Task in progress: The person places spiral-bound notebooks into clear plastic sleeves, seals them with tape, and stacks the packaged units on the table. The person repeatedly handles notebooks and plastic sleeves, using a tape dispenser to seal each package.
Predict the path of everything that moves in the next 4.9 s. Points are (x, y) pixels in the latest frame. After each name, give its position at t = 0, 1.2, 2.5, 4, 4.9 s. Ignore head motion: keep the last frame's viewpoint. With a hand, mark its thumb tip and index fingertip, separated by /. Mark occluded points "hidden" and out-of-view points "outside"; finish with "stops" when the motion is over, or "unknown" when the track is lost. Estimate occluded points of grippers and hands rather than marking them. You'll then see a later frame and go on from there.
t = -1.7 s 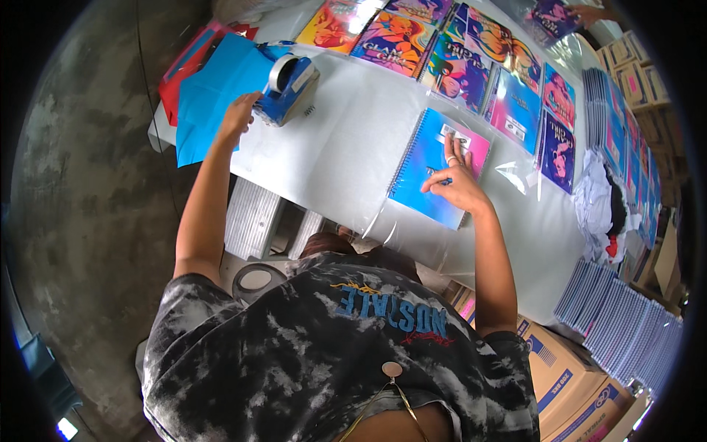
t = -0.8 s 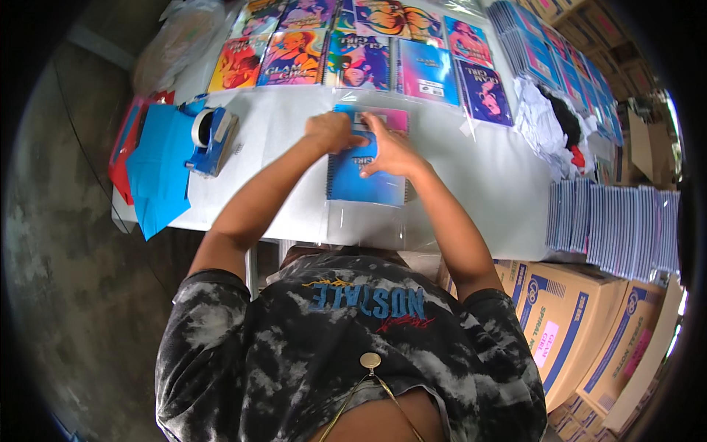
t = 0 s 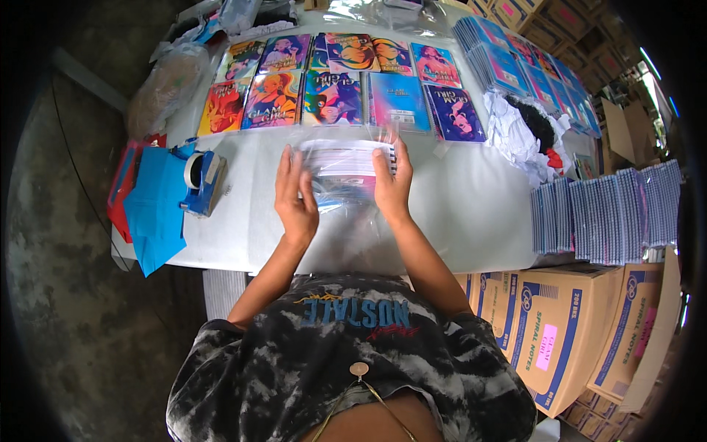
left hand: (314, 172)/(303, 151) (331, 188)/(346, 176) (286, 176)/(304, 192) (214, 146)/(189, 107) (349, 184)/(337, 151)
right hand: (373, 155)/(388, 131) (353, 178)/(349, 165) (355, 183)/(353, 188) (481, 96)/(483, 83) (355, 160)/(382, 132)

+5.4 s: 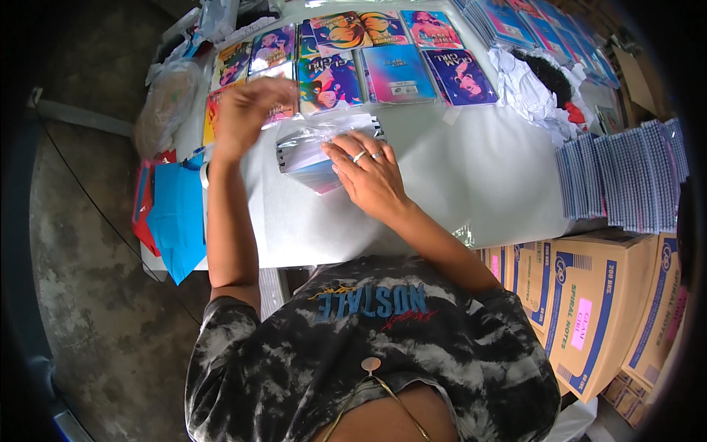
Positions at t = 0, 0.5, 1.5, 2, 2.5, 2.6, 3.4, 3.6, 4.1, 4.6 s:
clear plastic sheet: hidden hidden hidden hidden hidden hidden hidden hidden (338, 173) (304, 134)
left hand: (277, 93)/(284, 83) (332, 161)/(341, 144) (218, 227)/(221, 230) (339, 166)/(345, 187) (320, 199)/(301, 188) (319, 199)/(306, 169) unknown
right hand: (338, 165)/(328, 147) (352, 146)/(353, 130) (353, 153)/(355, 163) (352, 159)/(345, 161) (337, 170)/(321, 135) (348, 174)/(334, 131) unknown

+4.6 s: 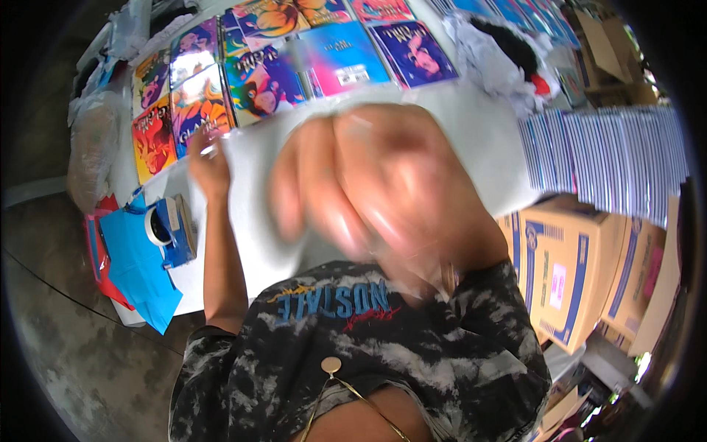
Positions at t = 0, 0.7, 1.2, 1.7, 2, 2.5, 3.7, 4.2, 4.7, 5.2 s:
clear plastic sheet: (260, 177) (352, 190) stops
dark purple Glam Girl notebook: (412, 53) (418, 57) (332, 148) (345, 173) (345, 173) hidden hidden hidden hidden hidden
teal and purple Glam Girl notebook: (263, 84) (216, 61) (276, 182) (258, 191) stops
lime and lilac Glam Girl notebook with blue back: (340, 59) (340, 59) (340, 59) (350, 55) (336, 47) (305, 172) (284, 149) stops
orange-haired Glam Girl notebook: (201, 108) (201, 108) (201, 108) (209, 103) (209, 106) (180, 108) (329, 206) (317, 207) (307, 145) (307, 145)
red and yellow Glam Girl notebook: (155, 138) (155, 138) (155, 138) (155, 138) (155, 138) hidden (157, 143) (195, 110) (293, 196) (316, 197)
left hand: (222, 134)/(207, 125) (188, 73)/(189, 71) (250, 216)/(258, 201) (213, 104)/(181, 105) (217, 103)/(173, 116) (148, 123)/(154, 125) (190, 135)/(174, 137) (172, 154)/(168, 143) (313, 219)/(302, 196) (206, 227)/(200, 217)
right hand: (383, 251)/(357, 225) (431, 52)/(444, 43) (349, 176)/(339, 174) (350, 69)/(385, 44) (350, 45)/(366, 33) (353, 171)/(346, 174) (355, 134)/(337, 128) (345, 172)/(348, 153) (351, 157)/(350, 148) (348, 176)/(353, 154)

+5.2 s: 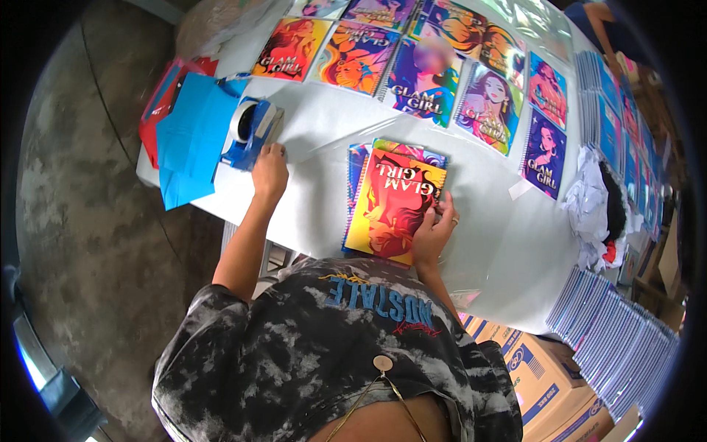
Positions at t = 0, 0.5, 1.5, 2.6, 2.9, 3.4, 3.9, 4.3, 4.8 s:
red and yellow Glam Girl notebook: (395, 206) (405, 190) (405, 190) (405, 190) (405, 190) (405, 190) hidden hidden hidden
pink, teal and yellow Glam Girl notebook: (453, 27) (453, 27) (459, 19) (414, 8) (469, 131) (403, 180) (385, 152) (385, 152) hidden
orange face Glam Girl notebook: (504, 54) (504, 54) (499, 50) (573, 229) (567, 215) (467, 188) (396, 205) stops
left hand: (277, 158)/(278, 145) (410, 211)/(417, 193) (454, 43)/(461, 29) outside (322, 101)/(324, 97) (350, 163)/(341, 149) (362, 183)/(356, 154) (338, 118)/(325, 87) (376, 17)/(353, 4)
right hand: (431, 208)/(446, 193) (424, 196)/(399, 198) (515, 83)/(530, 82) (578, 266)/(577, 250) (581, 257)/(581, 232) (489, 202)/(480, 189) (414, 214)/(431, 208) (413, 216)/(438, 210) (498, 122)/(505, 124)

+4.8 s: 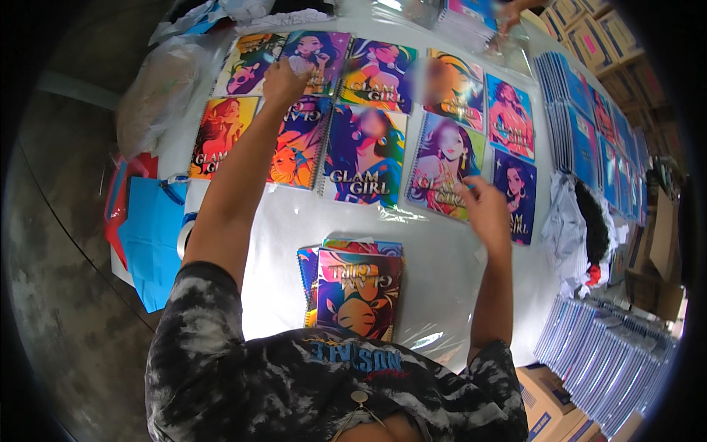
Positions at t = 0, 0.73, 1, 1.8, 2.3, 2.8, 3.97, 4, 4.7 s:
violet Glam Girl notebook: (313, 62) (318, 58) (307, 64) (325, 288) (311, 278) (306, 284) (306, 284) (306, 284) hidden
pink and blue Glam Girl notebook: (510, 115) (520, 98) (534, 111) (393, 295) (357, 300) (376, 294) (457, 360) (448, 359) (358, 283)
green, purple and yellow Glam Girl notebook: (250, 65) (250, 65) (250, 65) (250, 65) (250, 65) (250, 65) (349, 316) (351, 319) (400, 271)
left hand: (311, 75)/(285, 62) (326, 86)/(285, 51) (306, 71)/(273, 53) (312, 282)/(292, 261) (341, 285)/(328, 270) (293, 162)/(263, 132) (362, 335)/(357, 319) (362, 335)/(357, 314) (332, 301)/(316, 255)
right hand: (457, 187)/(466, 183) (514, 111)/(519, 113) (550, 150)/(546, 143) (424, 318)/(426, 299) (381, 291)/(385, 281) (404, 296)/(408, 289) (477, 376)/(487, 358) (471, 372)/(481, 356) (381, 282)/(383, 273)

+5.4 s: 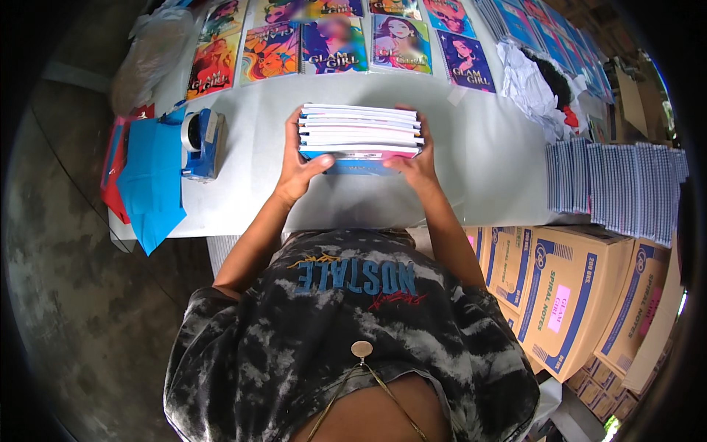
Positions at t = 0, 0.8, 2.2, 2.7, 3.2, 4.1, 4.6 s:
clear plastic sheet: (359, 197) (359, 197) (412, 164) (414, 157) (413, 147) (365, 137) (360, 136)
pink and blue Glam Girl notebook: (359, 162) (359, 174) (358, 133) stops
left hand: (337, 161)/(305, 105) (346, 189)/(331, 144) (277, 130)/(265, 126) (279, 141)/(273, 132) (303, 135)/(300, 148) (315, 157)/(315, 160) (345, 156)/(354, 121)
right hand: (380, 161)/(405, 102) (376, 179)/(398, 126) (452, 156)/(459, 152) (455, 155)/(461, 152) (427, 146)/(434, 155) (406, 143)/(408, 147) (344, 148)/(351, 149)

